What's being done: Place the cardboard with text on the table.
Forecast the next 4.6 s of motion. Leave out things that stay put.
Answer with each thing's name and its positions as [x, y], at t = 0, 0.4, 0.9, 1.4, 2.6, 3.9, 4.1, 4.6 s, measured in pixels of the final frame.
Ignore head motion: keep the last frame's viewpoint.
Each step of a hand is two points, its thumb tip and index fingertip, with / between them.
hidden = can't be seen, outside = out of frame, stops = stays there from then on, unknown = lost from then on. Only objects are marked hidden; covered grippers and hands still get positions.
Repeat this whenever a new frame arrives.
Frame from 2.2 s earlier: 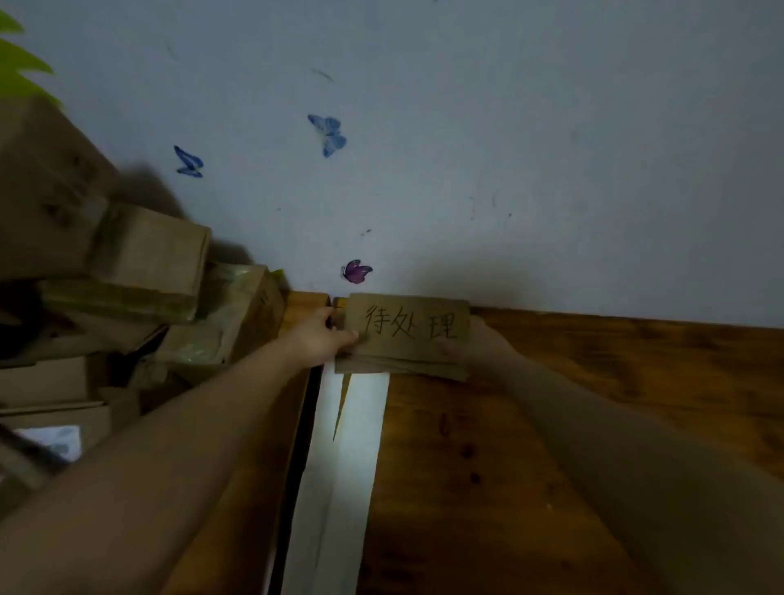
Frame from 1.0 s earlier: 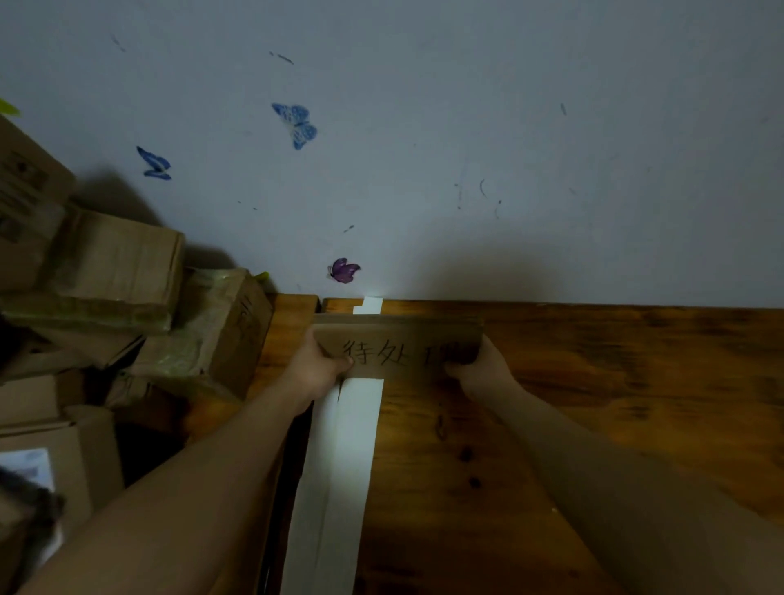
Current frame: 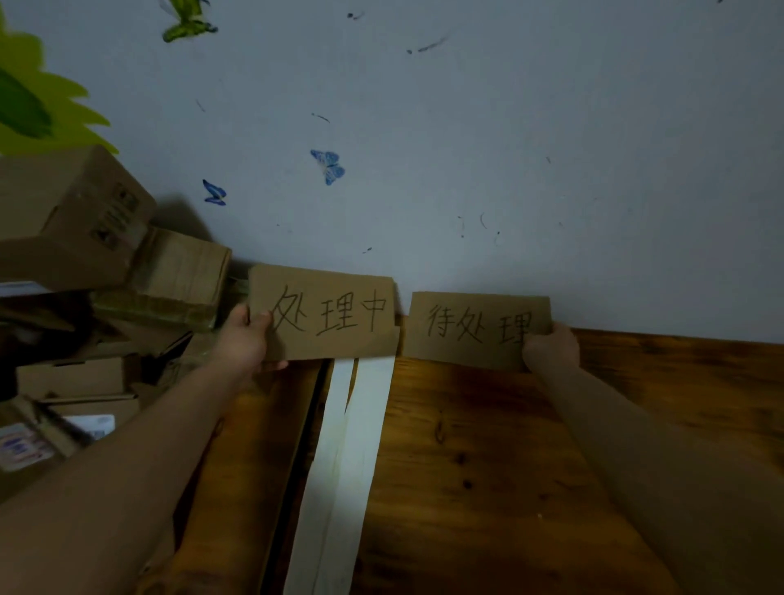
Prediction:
cardboard sign reading 待处理: [478, 330] [468, 356] [467, 352] stops
cardboard sign reading 处理中: [322, 313] [332, 316] [397, 320] [532, 322] [682, 375] stops
cardboard sign reading 已完成: hidden hidden hidden [411, 307] [574, 342] outside outside outside
left hand: [266, 309]/[272, 304] [277, 312]/[280, 310] [326, 318]/[336, 312] [403, 317]/[407, 310] [552, 347]/[554, 339] [762, 370]/[762, 371] outside outside
right hand: [529, 338]/[533, 327] [476, 382]/[481, 361] [458, 332]/[469, 337] [639, 352]/[630, 343] [675, 364]/[657, 350] outside outside outside

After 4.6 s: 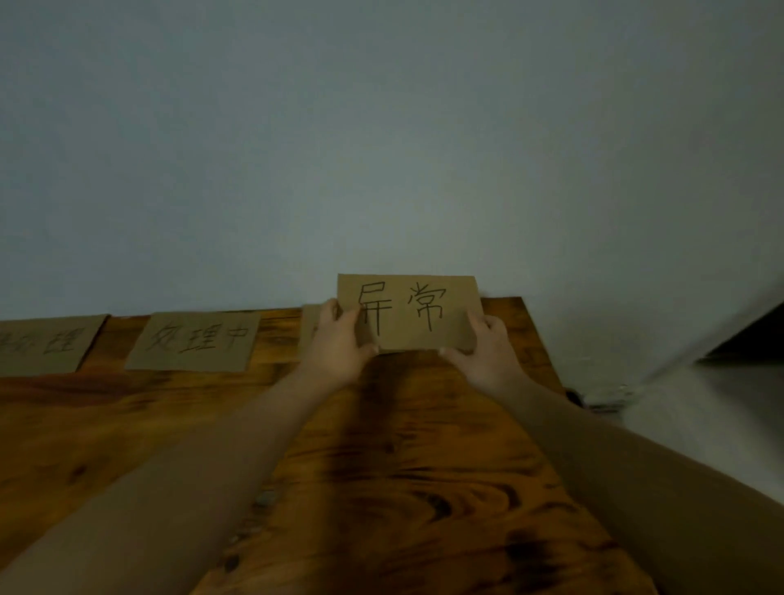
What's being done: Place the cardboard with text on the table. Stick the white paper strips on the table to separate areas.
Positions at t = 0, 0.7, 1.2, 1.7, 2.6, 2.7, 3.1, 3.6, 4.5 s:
cardboard sign reading 异常: [409, 313] [487, 332] [508, 321] stops
left hand: [378, 343]/[354, 298] [467, 352]/[452, 322] [363, 320]/[333, 288] outside outside outside outside outside outside
right hand: [439, 344]/[466, 303] [526, 349]/[533, 326] [437, 307]/[451, 278] outside/[9, 371] outside outside outside outside outside

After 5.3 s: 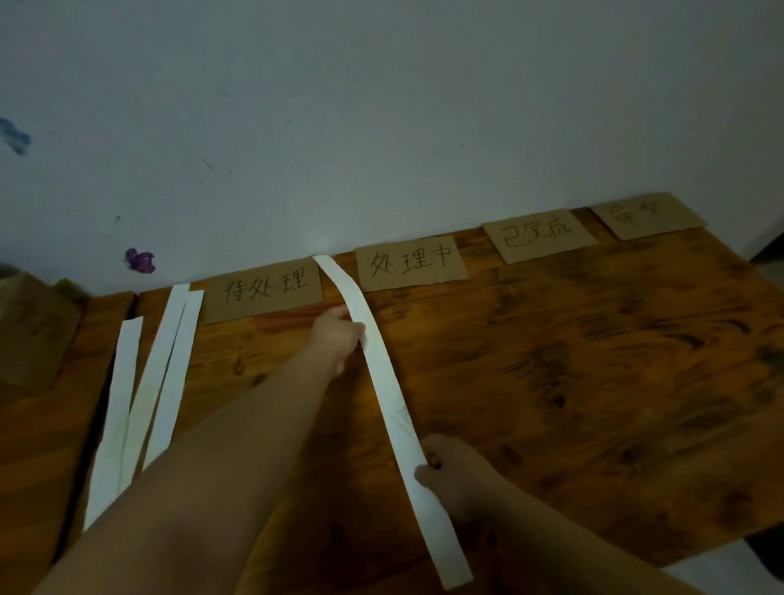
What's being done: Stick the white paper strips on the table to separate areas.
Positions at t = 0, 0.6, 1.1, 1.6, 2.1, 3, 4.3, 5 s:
white paper strip: [394, 411] [385, 429] stops
white paper strip: [113, 436] [113, 436] [113, 436] [139, 517] [118, 524] [433, 457] [553, 381] [541, 356]
left hand: [361, 326]/[354, 308] [372, 365]/[366, 327] [168, 473]/[139, 437] [89, 568]/[90, 543] [64, 542]/[50, 545] [375, 355]/[370, 320] [519, 337]/[519, 309] [345, 393]/[314, 355]
right hand: [412, 468]/[405, 451] [395, 490]/[384, 450] [235, 505]/[241, 455] outside outside [456, 518]/[470, 554] [596, 442]/[569, 408] [443, 407]/[431, 366]

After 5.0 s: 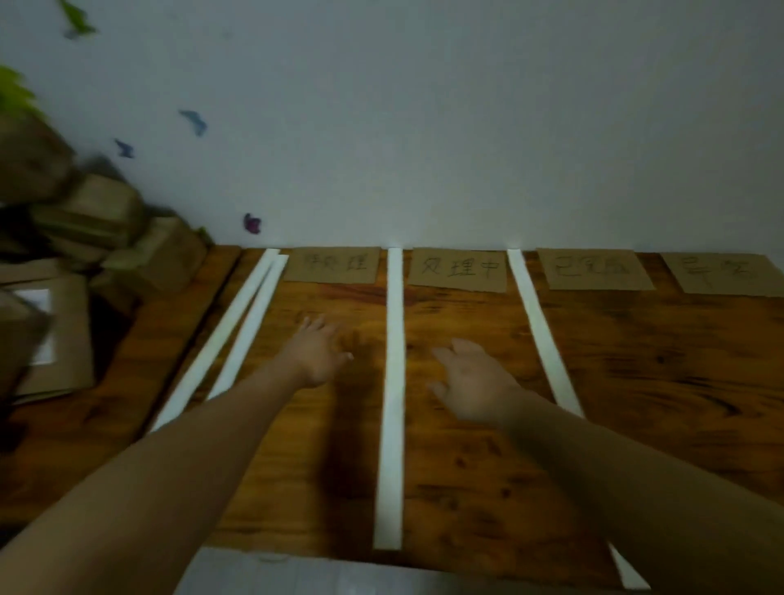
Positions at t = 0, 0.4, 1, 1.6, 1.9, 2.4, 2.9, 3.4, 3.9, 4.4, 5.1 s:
white paper strip: [228, 374] [228, 374] [216, 402] [217, 410] [219, 412] [198, 410] [289, 397] [566, 412] [740, 348] outside [782, 406]
left hand: [353, 349]/[341, 316] [155, 383]/[153, 352] [201, 387]/[205, 380] [200, 409]/[200, 404] [202, 416]/[207, 412] [205, 395]/[207, 393] [293, 314]/[296, 305] [551, 277]/[552, 269] [714, 247]/[717, 234] [721, 317]/[704, 299] [717, 370]/[697, 337]
right hand: [424, 379]/[427, 347] [224, 398]/[245, 365] [207, 440]/[225, 423] [184, 478]/[216, 453] [190, 482]/[225, 459] [161, 469]/[199, 431] [286, 417]/[288, 419] [563, 436]/[570, 424] [730, 394]/[728, 390] outside/[772, 405] outside/[758, 448]

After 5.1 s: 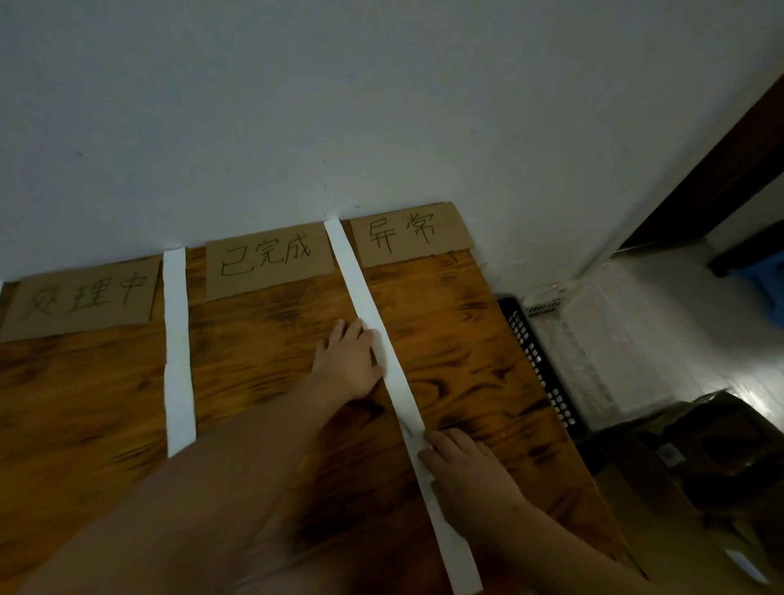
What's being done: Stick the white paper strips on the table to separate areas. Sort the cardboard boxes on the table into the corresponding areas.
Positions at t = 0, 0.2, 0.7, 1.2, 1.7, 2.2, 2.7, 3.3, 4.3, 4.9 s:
left hand: [383, 359]/[372, 321] [385, 357]/[369, 315] [94, 406]/[57, 348] outside outside outside unknown
right hand: [426, 478]/[410, 441] [423, 478]/[406, 440] [171, 440]/[178, 384] outside outside outside outside unknown

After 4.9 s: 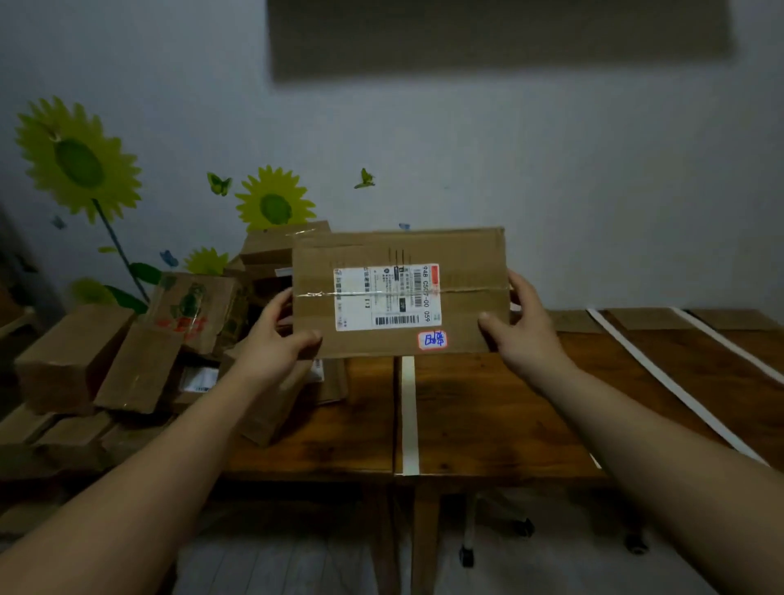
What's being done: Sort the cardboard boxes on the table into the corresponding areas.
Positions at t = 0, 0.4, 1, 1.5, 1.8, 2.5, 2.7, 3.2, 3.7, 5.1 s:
wide cardboard box with shipping label: [401, 292] [412, 263] [508, 353] [488, 379] [475, 346] [480, 341] stops
small cardboard box with red-bordered sticker: [272, 405] [272, 405] [272, 405] [272, 405] [272, 405] [272, 405] [267, 381] [284, 399] [331, 434] [510, 330]
left hand: [316, 329]/[291, 286] [317, 303]/[295, 250] [459, 352]/[438, 329] [460, 384]/[445, 365] [445, 346]/[434, 330] [346, 322]/[319, 303] [267, 348]/[230, 333] [249, 345]/[258, 364] [294, 410]/[298, 418] [493, 350]/[475, 303]
right hand: [479, 309]/[499, 263] [499, 285]/[528, 234] [558, 350]/[572, 327] [525, 389]/[532, 370] [503, 350]/[512, 336] [380, 322]/[381, 301] [326, 345]/[327, 335] [294, 364]/[310, 372] [359, 373]/[366, 385] [537, 369]/[554, 304]

